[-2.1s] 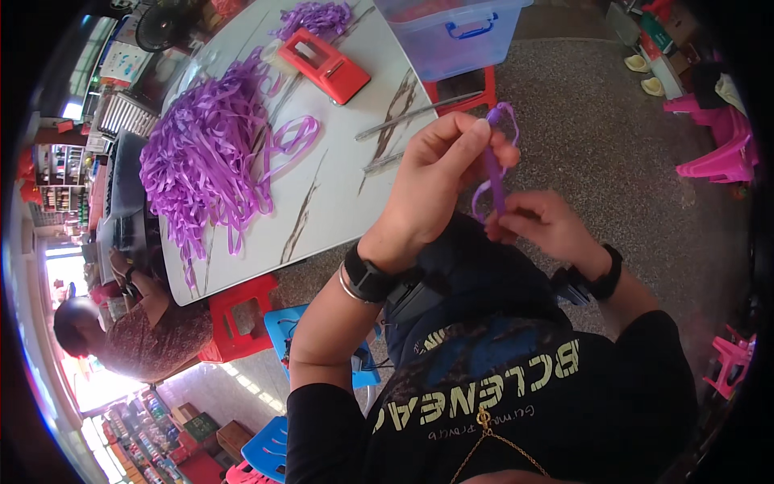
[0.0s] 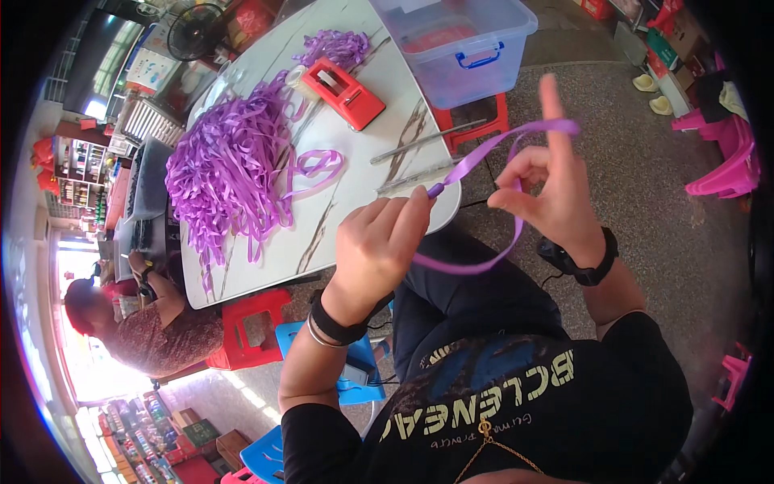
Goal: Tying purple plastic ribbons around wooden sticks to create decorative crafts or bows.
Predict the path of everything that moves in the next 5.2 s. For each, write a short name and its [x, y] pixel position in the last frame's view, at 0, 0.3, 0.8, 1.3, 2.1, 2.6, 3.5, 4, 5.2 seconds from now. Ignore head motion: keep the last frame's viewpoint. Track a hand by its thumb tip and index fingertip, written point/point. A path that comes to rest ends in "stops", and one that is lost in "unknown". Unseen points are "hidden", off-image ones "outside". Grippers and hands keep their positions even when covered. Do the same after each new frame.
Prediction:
purple ribbon strip: [502, 137] [481, 183] [459, 214] [488, 208] [467, 222] [499, 221] [506, 200] [505, 191] [517, 208]
left hand: [424, 208]/[422, 193] [422, 215]/[429, 195] [442, 218]/[446, 230] [439, 222]/[440, 216] [432, 237]/[445, 223] [479, 213]/[489, 225] [494, 193]/[499, 210] [493, 186]/[496, 198] [505, 207]/[509, 207]
right hand: [491, 200]/[539, 89] [461, 215]/[456, 171] [467, 204]/[465, 192] [463, 248]/[455, 235] [477, 207]/[474, 229] [507, 217]/[512, 206] [516, 192]/[517, 198] [517, 188]/[517, 197] [531, 212]/[535, 210]

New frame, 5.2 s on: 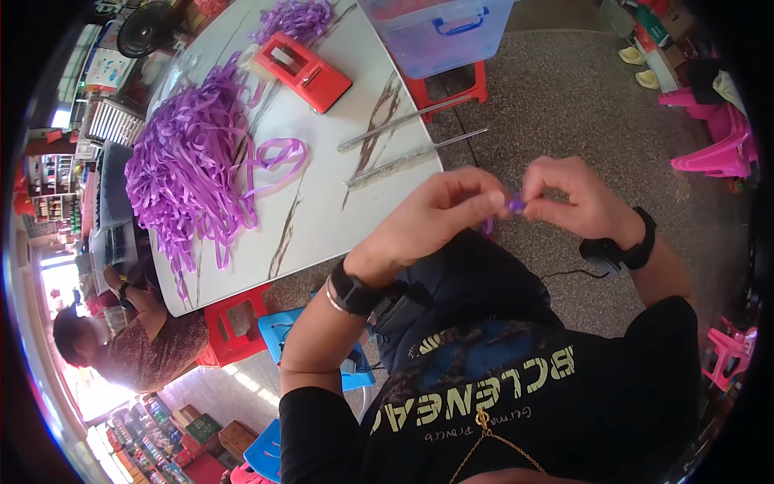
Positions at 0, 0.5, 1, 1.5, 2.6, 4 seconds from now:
purple ribbon strip: [514, 206] [492, 90] [465, 108] [459, 112] [450, 130] [476, 212]
left hand: [502, 208]/[505, 206] outside [389, 427]/[451, 421] [438, 103]/[443, 91] [441, 103]/[435, 100] [442, 98]/[428, 105]
right hand: [528, 209]/[533, 206] [501, 101]/[496, 105] [468, 117]/[463, 120] [461, 128]/[455, 125] [458, 135]/[449, 125] [509, 327]/[514, 320]

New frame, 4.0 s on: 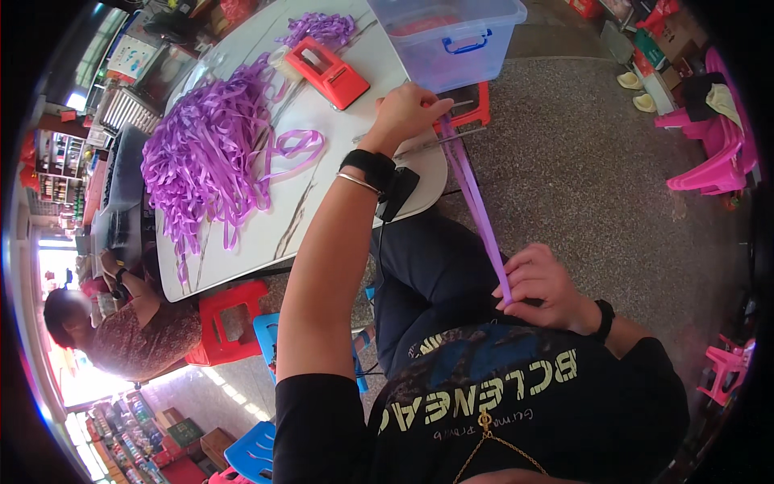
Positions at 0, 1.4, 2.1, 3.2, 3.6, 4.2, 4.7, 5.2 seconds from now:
purple ribbon strip: [474, 203] [489, 211] [519, 197] [435, 88] [463, 136] [470, 171] [459, 141] [449, 109]
left hand: [446, 106]/[434, 112] [444, 104]/[434, 103] [463, 104]/[451, 100] [427, 99]/[426, 105] [440, 103]/[437, 104] [455, 128]/[441, 117] [451, 119]/[438, 111] [429, 95]/[429, 102]
right hand: [506, 311]/[511, 305] [525, 328]/[521, 320] [556, 315]/[553, 301] [407, 24]/[400, 37] [441, 95]/[439, 107] [497, 229]/[482, 237] [501, 136]/[474, 140] [443, 60]/[430, 71]

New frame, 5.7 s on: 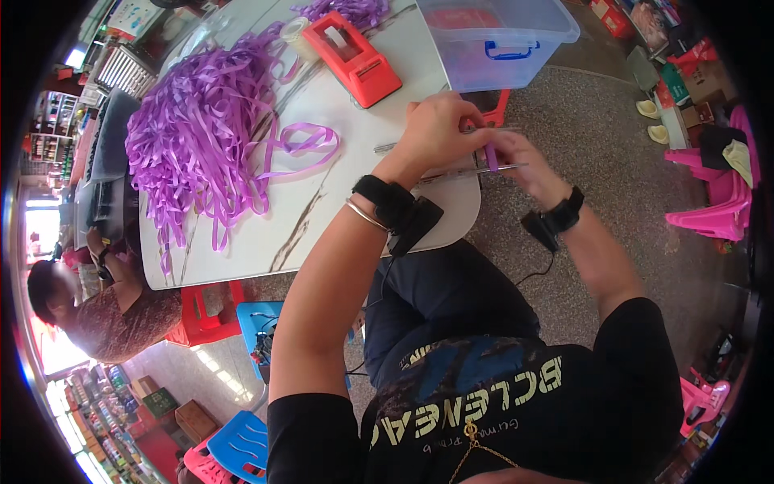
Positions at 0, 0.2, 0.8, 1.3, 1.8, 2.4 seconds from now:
left hand: [483, 134]/[474, 124] [488, 148]/[474, 130] [492, 142]/[480, 128] [475, 194]/[487, 192] [474, 189]/[486, 182] [452, 172]/[505, 178]
right hand: [489, 134]/[477, 139] [489, 163]/[483, 161] [493, 171]/[487, 170] [493, 171]/[489, 181] [492, 173]/[490, 177] [492, 176]/[481, 176]

